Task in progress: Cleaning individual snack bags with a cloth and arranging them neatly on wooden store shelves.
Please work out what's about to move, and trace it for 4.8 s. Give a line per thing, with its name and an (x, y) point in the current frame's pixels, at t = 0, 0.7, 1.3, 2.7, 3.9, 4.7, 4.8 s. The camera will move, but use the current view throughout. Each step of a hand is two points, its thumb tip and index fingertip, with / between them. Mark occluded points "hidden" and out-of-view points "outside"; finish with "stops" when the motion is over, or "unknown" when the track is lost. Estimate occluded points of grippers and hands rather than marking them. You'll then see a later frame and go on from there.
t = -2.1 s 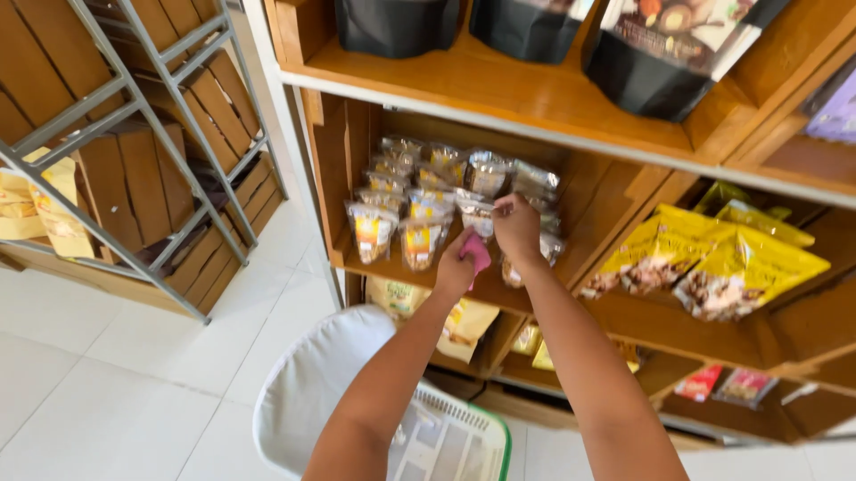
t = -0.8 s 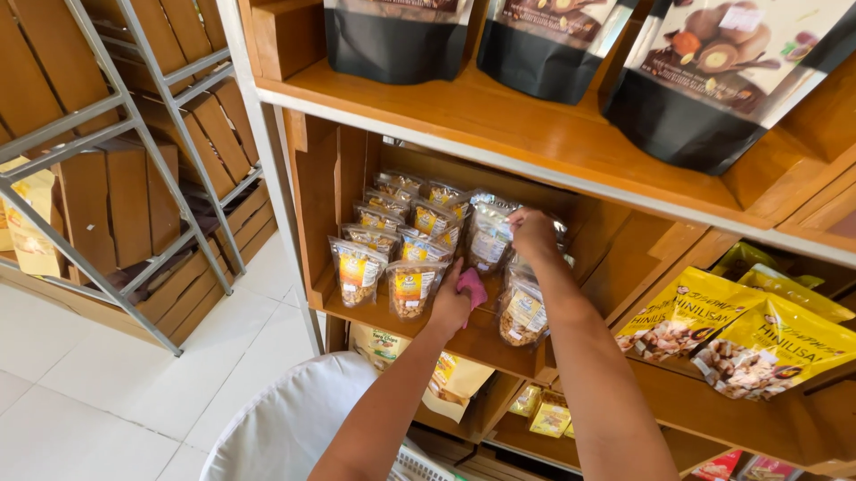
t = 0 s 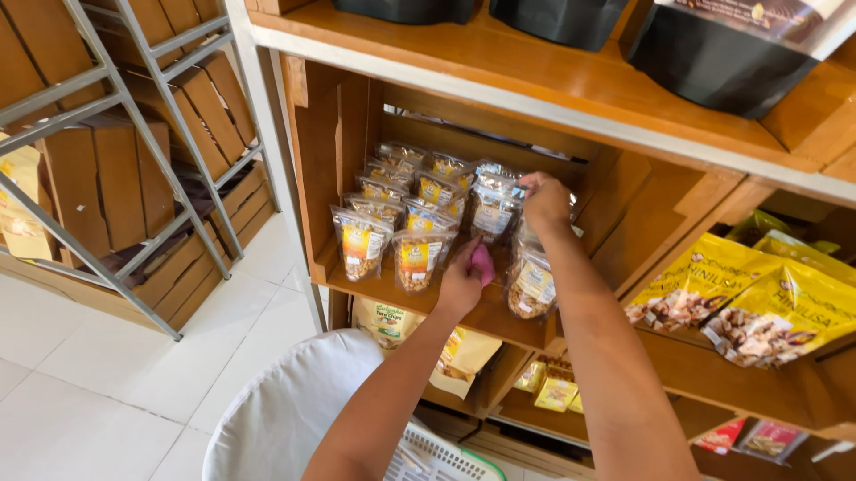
pink cleaning cloth: (483, 263) (456, 398) outside outside outside outside outside
clear bag of nuts: hidden hidden (426, 444) outside outside outside outside
left hand: (478, 268)/(478, 239) (450, 404)/(451, 369) outside/(406, 466) outside outside outside outside
right hand: (534, 193)/(522, 181) (498, 363)/(495, 357) (440, 463)/(450, 444) outside outside outside outside

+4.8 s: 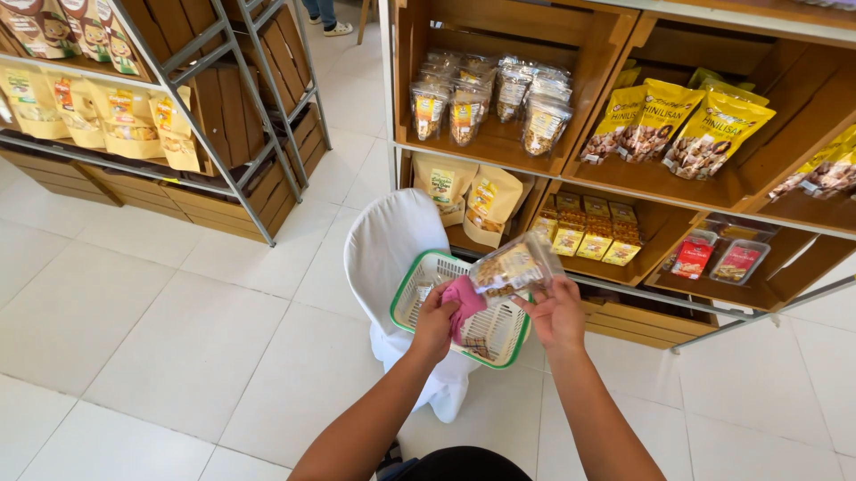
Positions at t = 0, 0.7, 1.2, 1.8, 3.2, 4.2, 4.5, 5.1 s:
pink cleaning cloth: (463, 302) (445, 290) (470, 227) (490, 189) (485, 140) (495, 133) (498, 137) (523, 156)
clear bag of nuts: (514, 269) (466, 257) (504, 212) (513, 179) (504, 114) (507, 99) (501, 103) (501, 103)
left hand: (457, 304)/(460, 286) (441, 276)/(449, 266) (463, 237)/(471, 223) (486, 203)/(497, 185) (485, 146)/(487, 127) (497, 136)/(497, 122) (498, 141)/(502, 124) (519, 162)/(528, 145)
right hand: (558, 282)/(558, 281) (505, 247)/(508, 237) (518, 230)/(501, 223) (523, 188)/(510, 186) (503, 149)/(502, 146) (503, 131)/(505, 114) (506, 144)/(507, 128) (529, 170)/(530, 160)

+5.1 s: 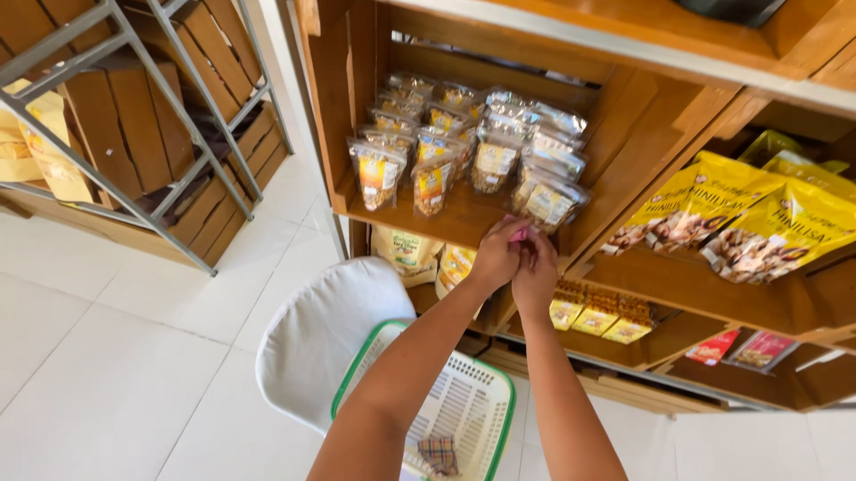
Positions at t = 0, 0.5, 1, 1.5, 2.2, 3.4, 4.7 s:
pink cleaning cloth: (519, 234) (407, 311) (349, 400) (333, 418) outside outside outside
clear bag of nuts: hidden (400, 367) (410, 369) (407, 391) outside outside outside
left hand: (512, 242)/(527, 220) (409, 320)/(407, 289) (344, 400)/(347, 387) (329, 419)/(333, 402) outside/(362, 460) outside outside
right hand: (527, 249)/(529, 234) (435, 338)/(436, 324) (413, 384)/(428, 372) (436, 391)/(433, 388) outside/(393, 460) outside outside

